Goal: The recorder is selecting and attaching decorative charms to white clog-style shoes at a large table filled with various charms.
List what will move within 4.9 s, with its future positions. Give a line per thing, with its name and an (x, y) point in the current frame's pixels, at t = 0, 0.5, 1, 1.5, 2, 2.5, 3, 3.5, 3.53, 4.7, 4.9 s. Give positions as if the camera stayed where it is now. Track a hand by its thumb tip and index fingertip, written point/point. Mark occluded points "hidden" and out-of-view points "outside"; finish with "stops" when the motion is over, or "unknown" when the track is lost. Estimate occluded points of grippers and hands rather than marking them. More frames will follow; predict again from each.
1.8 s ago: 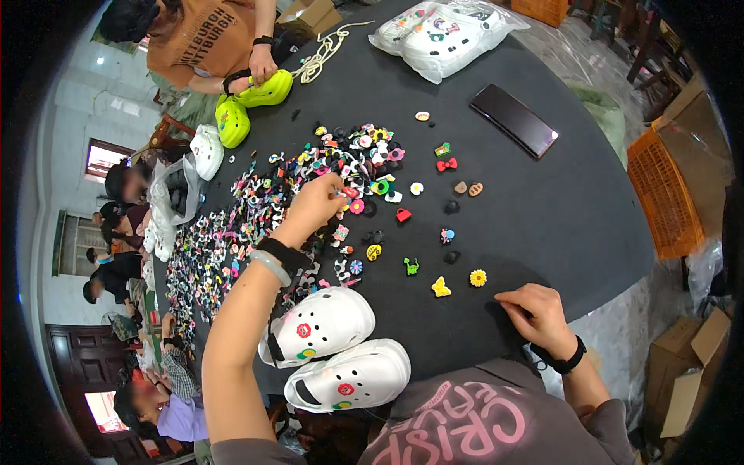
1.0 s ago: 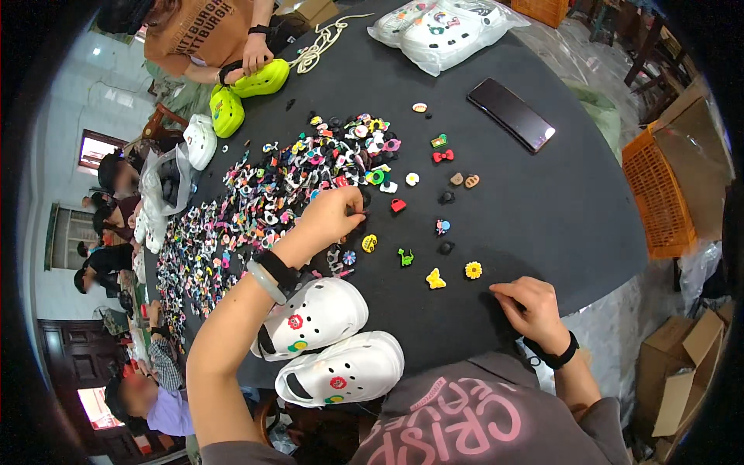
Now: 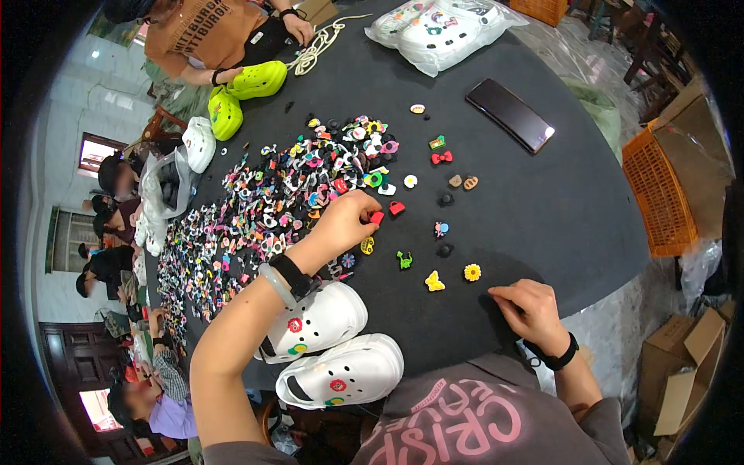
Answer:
left hand: (374, 228)/(377, 210) (380, 233)/(390, 206) (281, 245)/(282, 209) (272, 282)/(271, 262) (301, 249)/(304, 236) (285, 239)/(287, 238) (249, 262)/(247, 260) (254, 269)/(256, 249) (251, 269)/(252, 249) (283, 280)/(277, 276) (243, 273)/(239, 271)

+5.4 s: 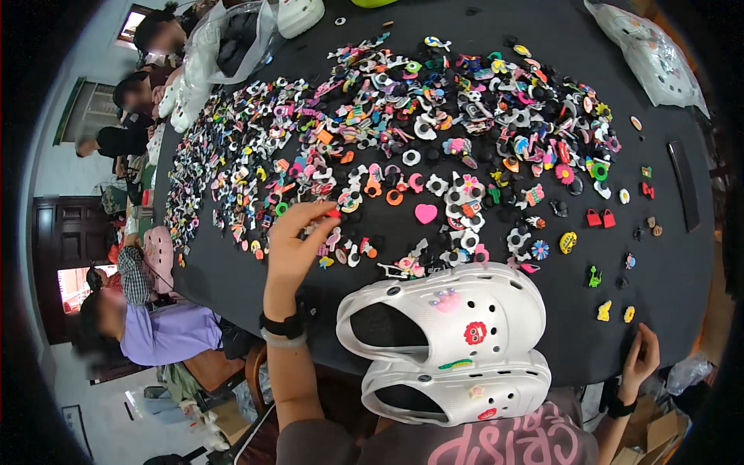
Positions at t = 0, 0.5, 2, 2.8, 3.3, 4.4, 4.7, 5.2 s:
small red charm: (334, 214) (366, 229) stops
left hand: (332, 224)/(331, 207) (355, 235)/(358, 220) (330, 251)/(329, 234) (305, 250)/(331, 232) (311, 203)/(322, 179) (304, 195)/(297, 164) (300, 165)/(298, 137) (290, 164)/(285, 131)

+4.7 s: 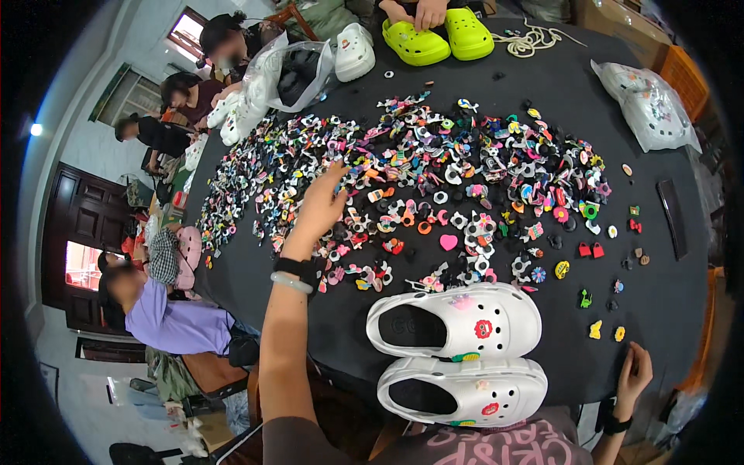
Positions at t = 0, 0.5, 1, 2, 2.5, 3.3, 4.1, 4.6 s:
left hand: (344, 194)/(345, 170) (332, 193)/(332, 164) (383, 180)/(387, 152) (436, 168)/(446, 143) (358, 182)/(375, 168) (465, 166)/(473, 139) (476, 155)/(481, 134) (533, 165)/(545, 137)
right hand: (634, 352)/(634, 346) (632, 351)/(633, 346) (631, 354)/(631, 349) (627, 356)/(628, 352) (625, 357)/(627, 352) (624, 359)/(625, 355) stops

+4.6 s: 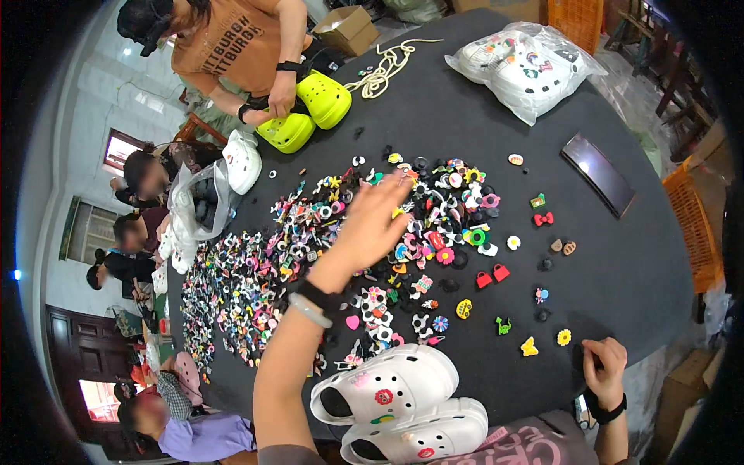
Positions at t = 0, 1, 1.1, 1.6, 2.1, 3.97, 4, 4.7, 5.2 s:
round red face charm: hidden (413, 234) (413, 234) (413, 234) (417, 235) (360, 267) stops
left hand: (404, 216)/(407, 181) (375, 241)/(379, 207) (380, 254)/(390, 227) (312, 259)/(329, 244) (415, 246)/(421, 223) (352, 263)/(358, 257) (351, 263)/(357, 256) (282, 258)/(283, 246) (310, 249)/(304, 226)

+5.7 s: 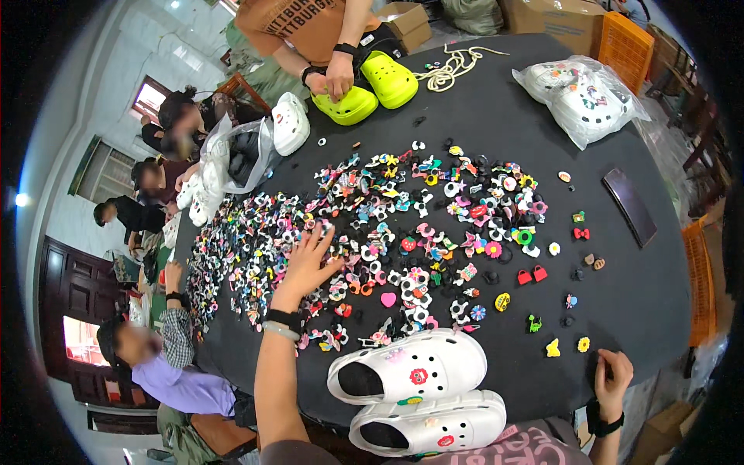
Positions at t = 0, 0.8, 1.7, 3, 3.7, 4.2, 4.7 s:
left hand: (342, 263)/(331, 228) (286, 316)/(280, 296) (290, 324)/(293, 307) (321, 326)/(309, 301) (319, 373)/(304, 353) (329, 375)/(320, 362) (332, 375)/(322, 363)
right hand: (604, 359)/(603, 355) (606, 352)/(604, 348) (612, 343)/(612, 338) (617, 337)/(616, 330) (604, 348)/(603, 345) (603, 357)/(602, 353) (583, 382)/(580, 380)

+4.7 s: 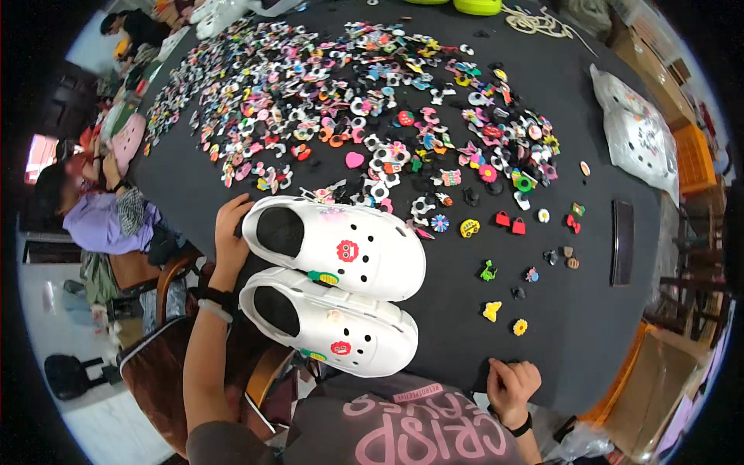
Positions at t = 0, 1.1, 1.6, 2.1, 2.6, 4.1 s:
left hand: (256, 222)/(252, 205) (253, 216)/(253, 201) (249, 217)/(251, 204) (249, 213)/(250, 198) (249, 211)/(242, 190) (249, 215)/(249, 196)
right hand: (495, 368)/(495, 363) (494, 371)/(491, 368) (492, 377)/(492, 370) (500, 368)/(497, 361) (484, 368)/(487, 361) (508, 373)/(514, 360)

